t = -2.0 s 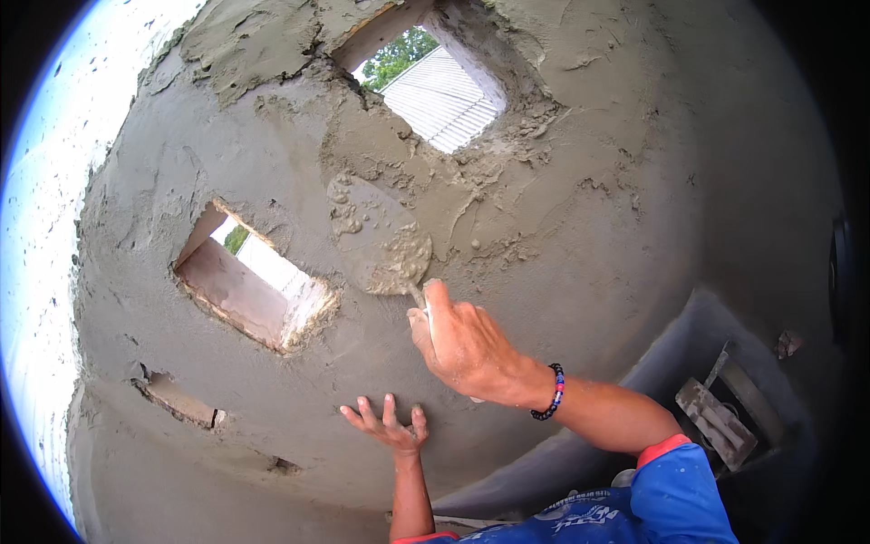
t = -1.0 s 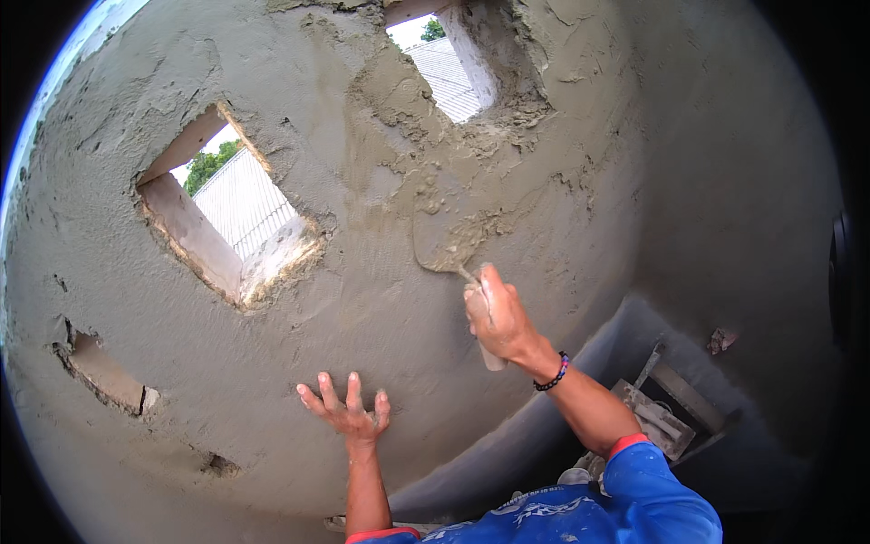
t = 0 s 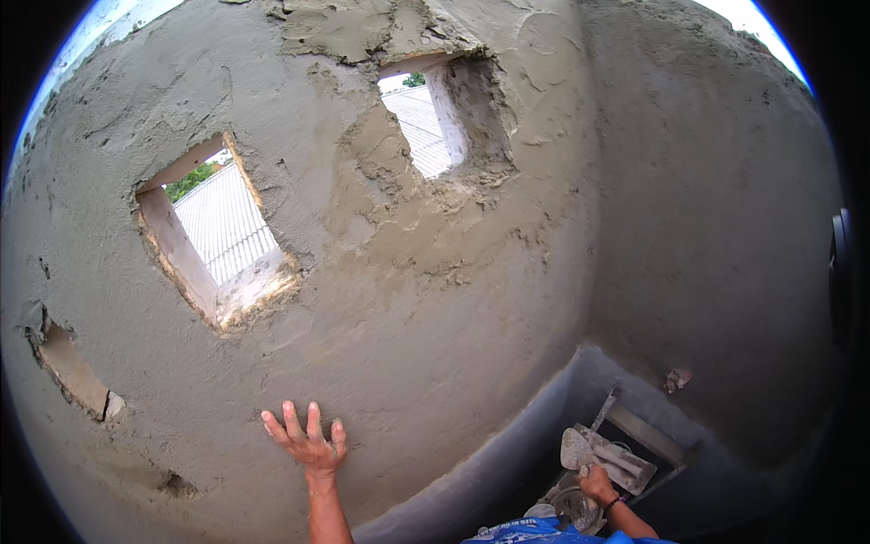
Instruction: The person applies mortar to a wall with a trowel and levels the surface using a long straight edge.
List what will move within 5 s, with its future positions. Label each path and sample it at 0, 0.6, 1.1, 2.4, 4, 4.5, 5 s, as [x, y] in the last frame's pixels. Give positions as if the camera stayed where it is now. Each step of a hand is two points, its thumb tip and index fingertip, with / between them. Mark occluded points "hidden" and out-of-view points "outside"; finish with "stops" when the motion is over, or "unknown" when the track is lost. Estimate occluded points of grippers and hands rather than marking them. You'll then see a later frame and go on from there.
mortar-covered pointed trowel: [578, 454] [575, 213] [536, 191] [539, 400] [579, 538] [574, 525] [579, 507]
left hand: [334, 424]/[311, 405] [332, 423]/[310, 406] [330, 426]/[308, 409] [323, 430]/[297, 414] [324, 419]/[294, 402] unknown
right hand: [577, 478]/[585, 469] [587, 260]/[590, 251] [548, 220]/[554, 229] [547, 432]/[555, 430] outside [577, 528]/[581, 535] [578, 510]/[585, 511]

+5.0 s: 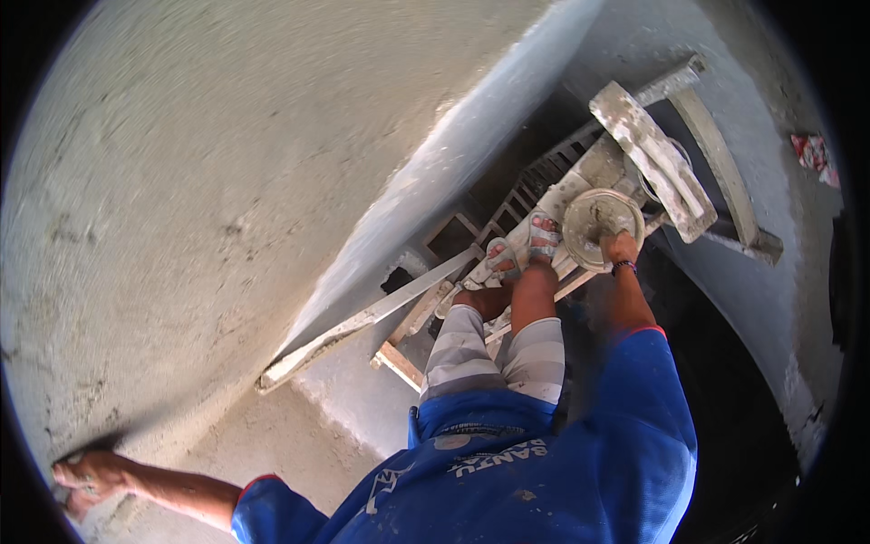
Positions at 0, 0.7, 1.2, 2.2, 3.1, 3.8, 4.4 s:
long aluminium straight edge: [370, 316] [370, 316] [370, 316] [380, 320] outside outside outside
right hand: [607, 233]/[616, 236] [304, 233]/[291, 141] [275, 219]/[212, 118] [280, 259]/[214, 178] [486, 143]/[526, 91] outside outside

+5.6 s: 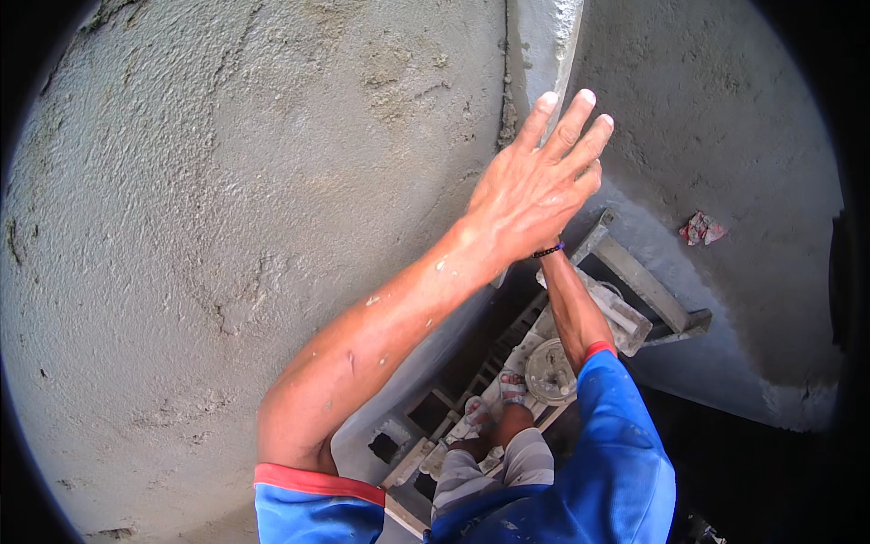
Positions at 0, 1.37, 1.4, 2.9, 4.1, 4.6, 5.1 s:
long aluminium straight edge: [541, 75] [545, 81] [553, 68] [561, 0] outside outside outside
left hand: [560, 195]/[577, 168] [245, 418]/[199, 443] [248, 417]/[201, 442] [258, 413]/[207, 431] unknown
right hand: [511, 177]/[530, 159] [517, 184]/[537, 169] [522, 171]/[545, 155] [527, 88]/[562, 66] [450, 167]/[493, 128] [467, 145]/[507, 114] outside

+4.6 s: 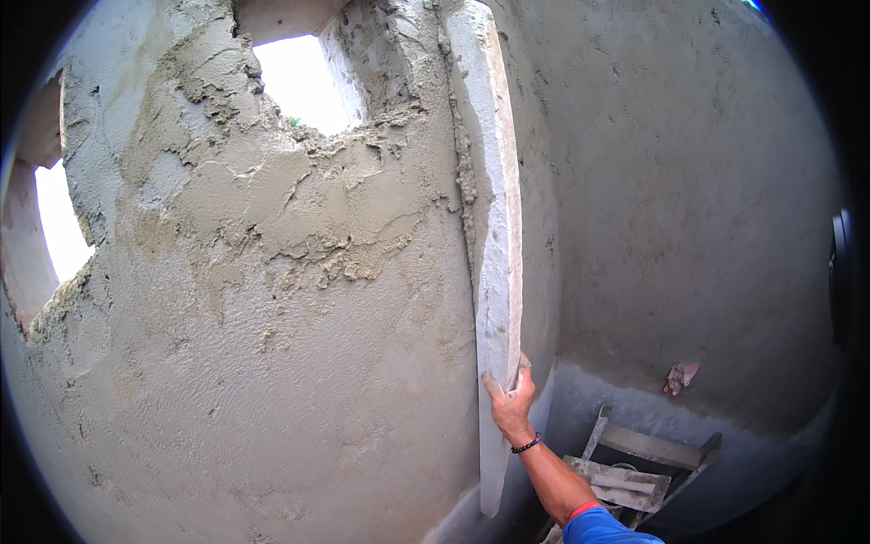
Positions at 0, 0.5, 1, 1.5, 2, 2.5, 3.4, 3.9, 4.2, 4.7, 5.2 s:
long aluminium straight edge: [498, 252] [542, 194] [506, 240] [548, 168] [503, 209] [548, 170] [550, 170] [509, 195] [553, 186] [538, 235] [555, 184]
right hand: [486, 376]/[511, 351] [533, 231]/[552, 216] [499, 376]/[524, 352] [540, 202]/[560, 186] [513, 324]/[537, 300] [541, 210]/[560, 195] [546, 204]/[565, 189] [518, 300]/[543, 278] [549, 239]/[567, 224] [535, 329]/[556, 312] [549, 230]/[569, 216]

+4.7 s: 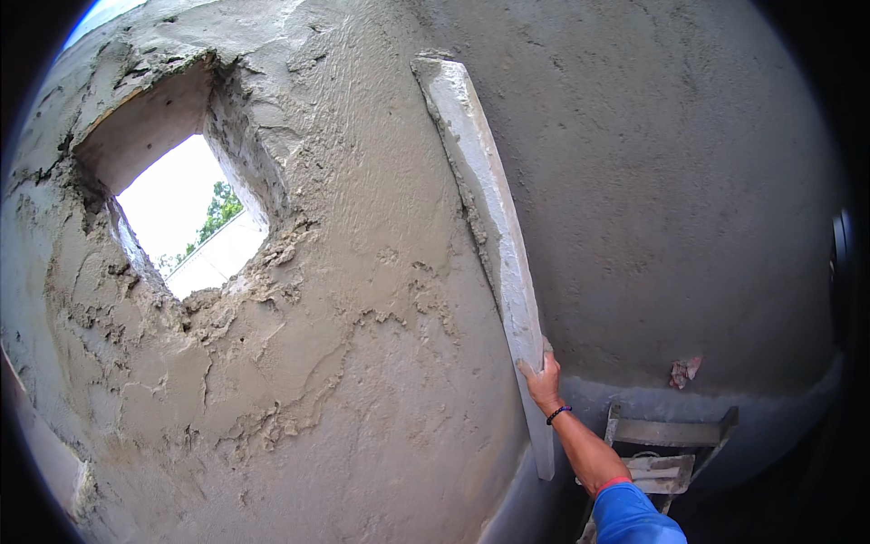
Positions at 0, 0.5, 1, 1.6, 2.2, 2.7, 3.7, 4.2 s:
long aluminium straight edge: [506, 258] [512, 204] [530, 274] [517, 221] [491, 175] [472, 182] [441, 263] [417, 236]
right hand: [520, 359]/[539, 336] [514, 258]/[534, 235] [539, 369]/[552, 350] [530, 310]/[544, 287] [506, 267]/[520, 247] [480, 261]/[500, 236] [457, 424]/[479, 398] [439, 373]/[463, 341]

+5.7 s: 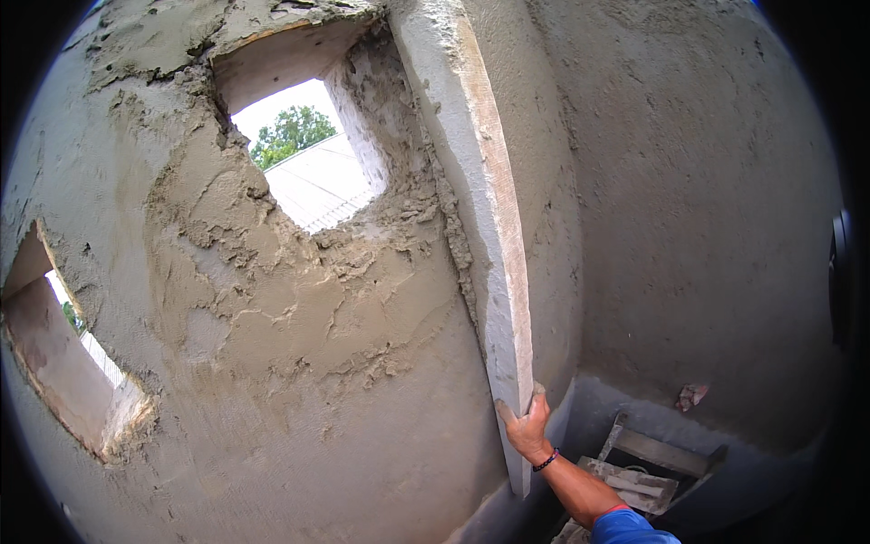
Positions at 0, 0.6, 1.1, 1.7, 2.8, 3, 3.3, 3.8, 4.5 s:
long aluminium straight edge: [495, 245] [536, 244] [484, 287] [554, 247] [538, 341] [545, 346] [546, 337] [551, 213] [542, 165]
right hand: [499, 400]/[522, 379] [525, 324]/[547, 308] [490, 428]/[511, 415] [545, 323]/[561, 310] [519, 399]/[540, 384] [526, 394]/[548, 378] [526, 402]/[545, 393] [548, 312]/[564, 306] [545, 256]/[563, 251]

